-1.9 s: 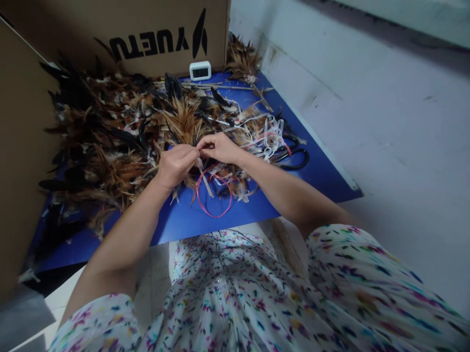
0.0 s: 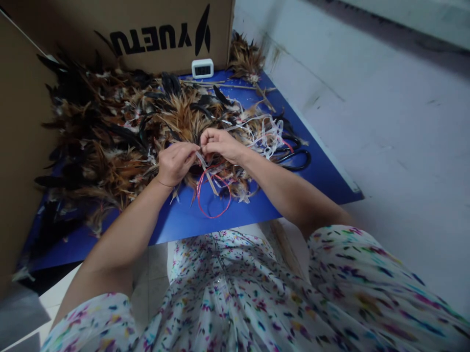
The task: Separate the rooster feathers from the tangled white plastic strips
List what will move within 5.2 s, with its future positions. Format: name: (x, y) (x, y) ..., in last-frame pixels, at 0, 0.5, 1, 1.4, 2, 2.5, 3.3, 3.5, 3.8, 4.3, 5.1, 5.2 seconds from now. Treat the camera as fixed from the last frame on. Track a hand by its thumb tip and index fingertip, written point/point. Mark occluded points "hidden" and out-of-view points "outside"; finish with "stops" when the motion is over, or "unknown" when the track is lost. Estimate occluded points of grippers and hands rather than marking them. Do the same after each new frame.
left hand: (197, 153)/(198, 150) (197, 153)/(197, 151) (195, 150)/(196, 148) (191, 146)/(193, 148) (190, 143)/(184, 146) (188, 144)/(182, 146) (189, 146)/(183, 146) (190, 144)/(182, 147) (191, 143)/(181, 146) (190, 141)/(181, 147) (174, 138)/(166, 144) (173, 139)/(166, 145)

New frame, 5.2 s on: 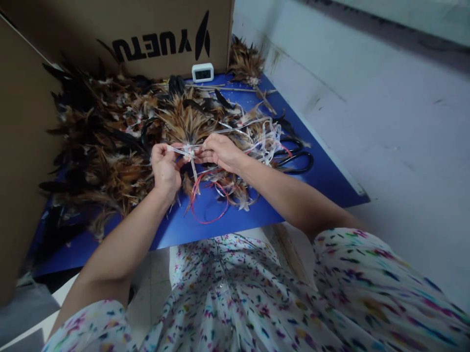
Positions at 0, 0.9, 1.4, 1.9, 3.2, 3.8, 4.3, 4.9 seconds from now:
left hand: (174, 143)/(167, 149) (179, 140)/(169, 147) (182, 141)/(169, 147) (179, 141)/(169, 146) (201, 159)/(189, 151) (198, 151)/(192, 153) (199, 153)/(192, 155) (197, 160)/(196, 159)
right hand: (202, 148)/(205, 143) (201, 135)/(205, 135) (200, 139)/(205, 140) (191, 144)/(199, 145) (191, 155)/(193, 158) (192, 149)/(197, 146) (195, 146)/(199, 142) (195, 150)/(201, 143)

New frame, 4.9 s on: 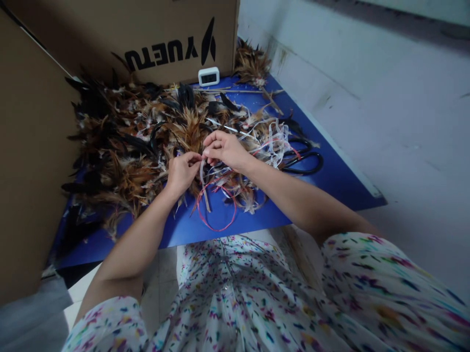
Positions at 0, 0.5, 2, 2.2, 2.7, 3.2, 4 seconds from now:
left hand: (203, 162)/(202, 161) (201, 162)/(204, 162) (201, 161)/(200, 161) (201, 161)/(200, 161) (201, 160)/(193, 157) (202, 164)/(192, 156) (200, 163)/(203, 160)
right hand: (201, 153)/(206, 146) (200, 156)/(208, 158) (207, 162)/(201, 160) (208, 161)/(201, 161) stops

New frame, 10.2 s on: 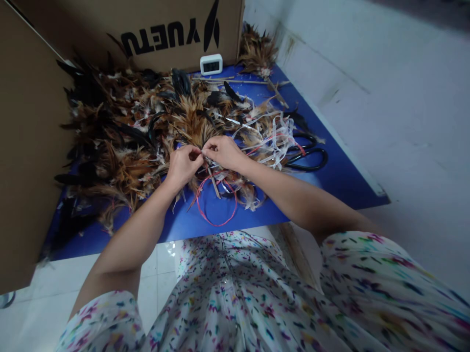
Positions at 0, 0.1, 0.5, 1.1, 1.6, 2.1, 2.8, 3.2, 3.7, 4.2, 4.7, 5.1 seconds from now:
left hand: (200, 156)/(202, 156) (199, 156)/(202, 156) (198, 156)/(201, 156) (197, 157)/(200, 157) (200, 158)/(201, 156) (202, 156)/(202, 156) (201, 157)/(203, 154) (201, 152)/(201, 153) (203, 149)/(203, 152) (202, 144)/(200, 148) stops
right hand: (205, 152)/(203, 154) (205, 152)/(203, 155) (206, 153)/(203, 156) (207, 153)/(205, 156) (208, 153)/(204, 156) (207, 152)/(203, 153) (204, 147)/(206, 150) (205, 144)/(207, 148) (208, 142)/(210, 146) stops

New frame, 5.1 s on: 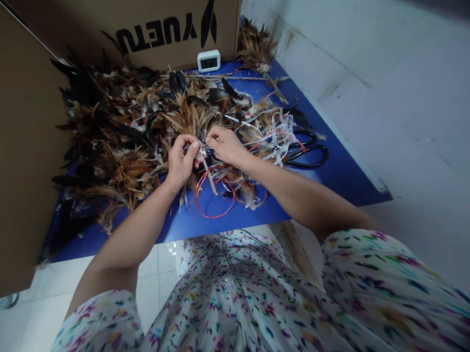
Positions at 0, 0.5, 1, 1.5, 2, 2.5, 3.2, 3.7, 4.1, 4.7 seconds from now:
left hand: (199, 140)/(195, 144) (199, 139)/(195, 145) (204, 143)/(197, 147) (210, 150)/(201, 150) (209, 155)/(206, 155) (207, 156)/(205, 158) (207, 157)/(204, 157) (206, 155)/(204, 157) (208, 153)/(204, 156) (209, 158)/(196, 150)
right hand: (205, 138)/(208, 142) (205, 137)/(208, 137) (215, 138)/(211, 143) (214, 147)/(212, 151) (213, 149)/(212, 152) (210, 142)/(211, 143) (210, 156)/(210, 156) (214, 154)/(207, 155) (208, 156)/(206, 157) (208, 157)/(206, 157)

